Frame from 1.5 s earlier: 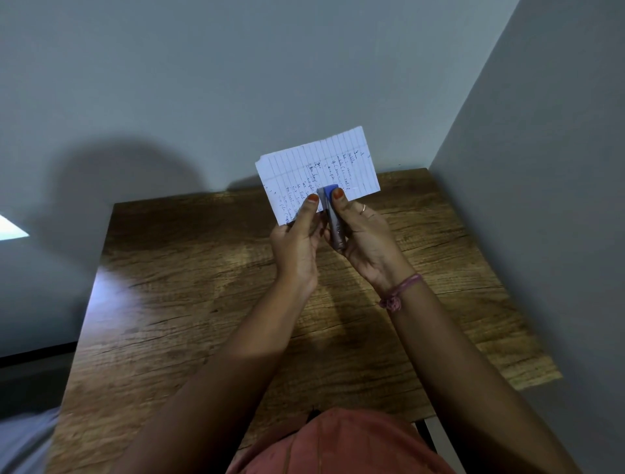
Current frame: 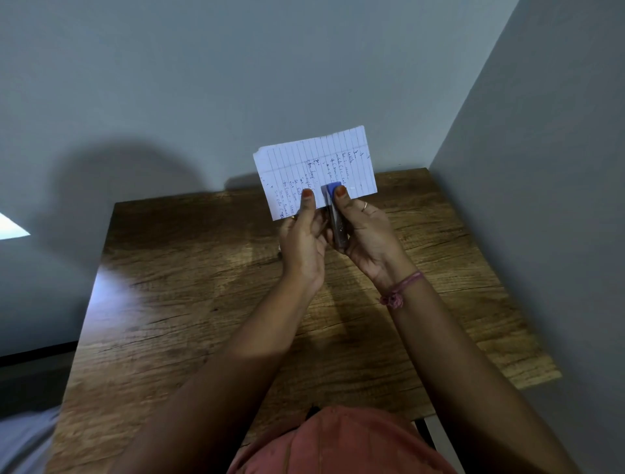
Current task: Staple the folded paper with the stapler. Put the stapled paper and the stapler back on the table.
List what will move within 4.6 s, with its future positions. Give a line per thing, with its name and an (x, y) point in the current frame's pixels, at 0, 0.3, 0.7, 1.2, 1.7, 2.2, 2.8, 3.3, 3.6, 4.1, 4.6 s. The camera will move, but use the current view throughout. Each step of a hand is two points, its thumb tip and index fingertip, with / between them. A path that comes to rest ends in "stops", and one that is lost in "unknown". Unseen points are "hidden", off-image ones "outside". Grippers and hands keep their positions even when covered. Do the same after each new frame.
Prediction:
folded lined paper with handwriting: (315, 172) (315, 176) (319, 175) (314, 174) (295, 181) (269, 189) (250, 217) (253, 269) (254, 266) (256, 259) (259, 255)
blue and silver stapler: (336, 215) (336, 221) (337, 221) (339, 233) (351, 237) (332, 235) (330, 241) stops
small blue staple box: hidden (285, 251) (285, 251) (285, 251) (285, 251) (285, 251) (285, 251) (285, 251) (285, 251) (290, 246) (296, 246)
left hand: (315, 197)/(328, 195) (344, 201)/(324, 189) (342, 198)/(325, 184) (307, 204)/(305, 201) (291, 209)/(287, 206) (264, 217)/(258, 213) (231, 234)/(227, 229) (228, 261)/(225, 252) (236, 259)/(230, 255) (266, 286)/(253, 251) (267, 279)/(256, 244)
right hand: (333, 194)/(333, 210) (330, 200)/(328, 212) (331, 195)/(329, 211) (337, 212)/(328, 215) (348, 244)/(353, 232) (331, 239)/(340, 226) (331, 276)/(364, 255) (331, 277)/(355, 257) (326, 279)/(320, 261) (298, 275)/(294, 255) (295, 274)/(287, 251)

